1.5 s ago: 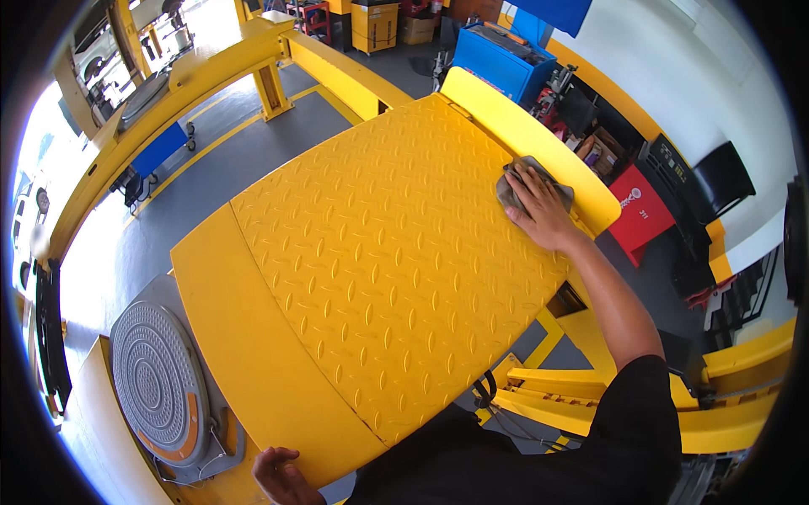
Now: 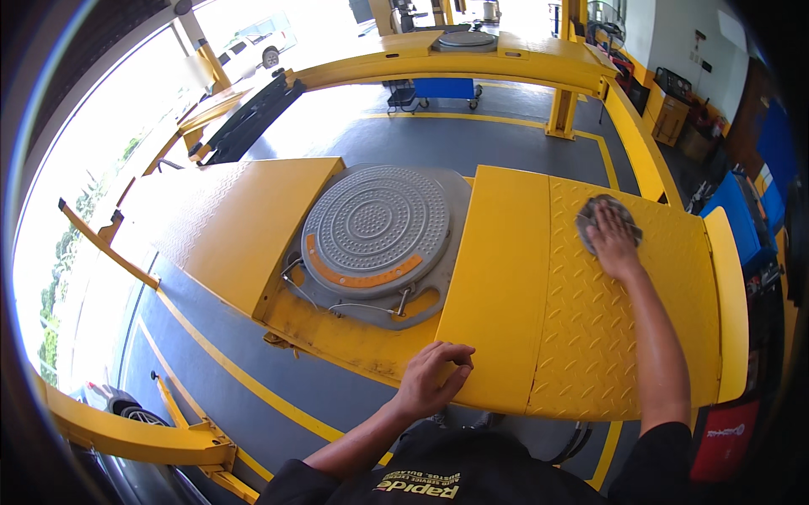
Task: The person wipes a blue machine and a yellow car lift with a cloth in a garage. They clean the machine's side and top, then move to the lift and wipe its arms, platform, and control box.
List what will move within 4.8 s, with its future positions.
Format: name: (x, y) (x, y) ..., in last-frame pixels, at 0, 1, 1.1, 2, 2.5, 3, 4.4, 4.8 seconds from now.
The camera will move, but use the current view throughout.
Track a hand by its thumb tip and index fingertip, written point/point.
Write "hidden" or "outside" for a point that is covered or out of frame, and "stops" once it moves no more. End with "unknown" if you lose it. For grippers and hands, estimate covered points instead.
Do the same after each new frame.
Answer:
dirty gray cloth: (608, 223) (545, 222) (499, 231) (698, 331) (527, 297) (602, 367) (751, 360) (742, 340)
left hand: (464, 368)/(468, 353) (483, 371)/(488, 355) (484, 373)/(487, 355) (467, 372)/(468, 353) (454, 388)/(454, 353) (437, 429)/(443, 413) (389, 442)/(397, 439) (446, 460)/(454, 451)
right hand: (591, 227)/(600, 205) (519, 232)/(537, 203) (476, 245)/(493, 211) (688, 324)/(701, 308) (495, 300)/(518, 267) (582, 371)/(604, 340) (749, 366)/(759, 355) (745, 346)/(748, 335)

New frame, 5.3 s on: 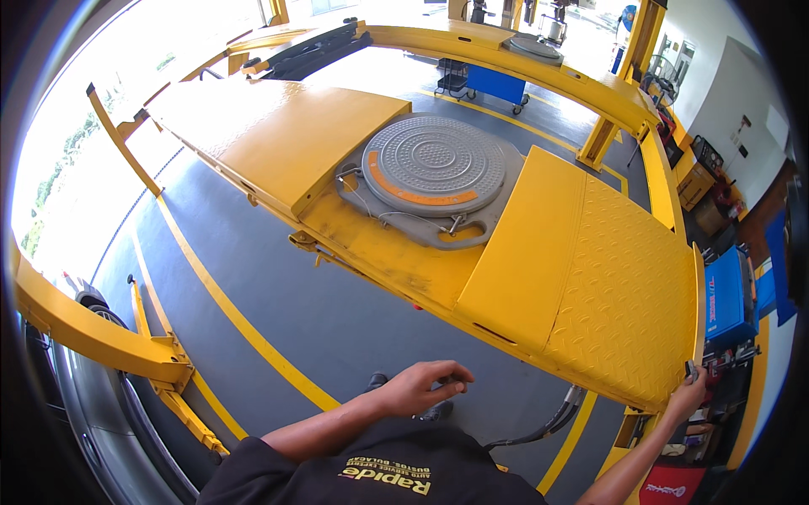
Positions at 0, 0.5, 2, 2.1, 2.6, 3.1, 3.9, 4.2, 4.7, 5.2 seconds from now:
dirty gray cloth: (691, 371) (576, 167) (446, 125) (427, 125) (370, 173) (312, 485) outside outside hidden outside
left hand: (460, 385)/(468, 379) (390, 351)/(404, 345) (294, 304)/(298, 305) (294, 301)/(299, 302) (271, 291)/(273, 294) (329, 342)/(330, 340) outside outside unknown
right hand: (692, 379)/(700, 367) (561, 177)/(572, 165) (441, 126)/(453, 120) (422, 127)/(437, 124) (350, 185)/(364, 184) (319, 491)/(325, 489) outside unknown

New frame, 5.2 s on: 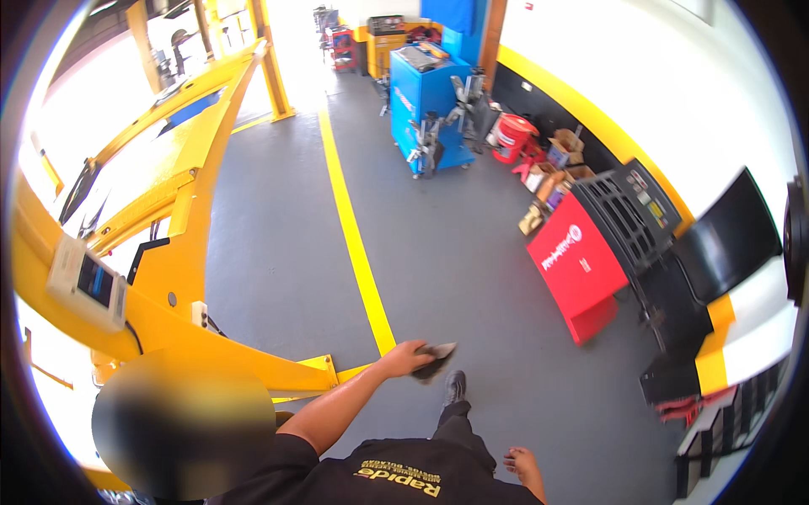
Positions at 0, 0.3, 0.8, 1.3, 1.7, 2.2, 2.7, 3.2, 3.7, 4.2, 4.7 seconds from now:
dirty gray cloth: (434, 360) (340, 363) (326, 233) (328, 105) (248, 69) (219, 87) (212, 88) (204, 90) (219, 53) (284, 47) (299, 36)
left hand: (427, 360)/(421, 358) (340, 347)/(330, 363) (330, 231)/(326, 240) (323, 102)/(326, 109) (242, 69)/(243, 69) (218, 85)/(220, 89) (182, 100)/(186, 103) (203, 86)/(205, 90) (220, 53)/(217, 57) (279, 48)/(283, 49) (295, 34)/(299, 37)
right hand: (509, 448)/(507, 448) (531, 308)/(529, 309) (382, 168)/(380, 172) (331, 93)/(332, 100) (313, 86)/(313, 91) (301, 69)/(300, 72) (288, 71)/(289, 75) (279, 72)/(279, 76) (288, 58)/(287, 62) (289, 43)/(287, 47) (309, 33)/(303, 36)

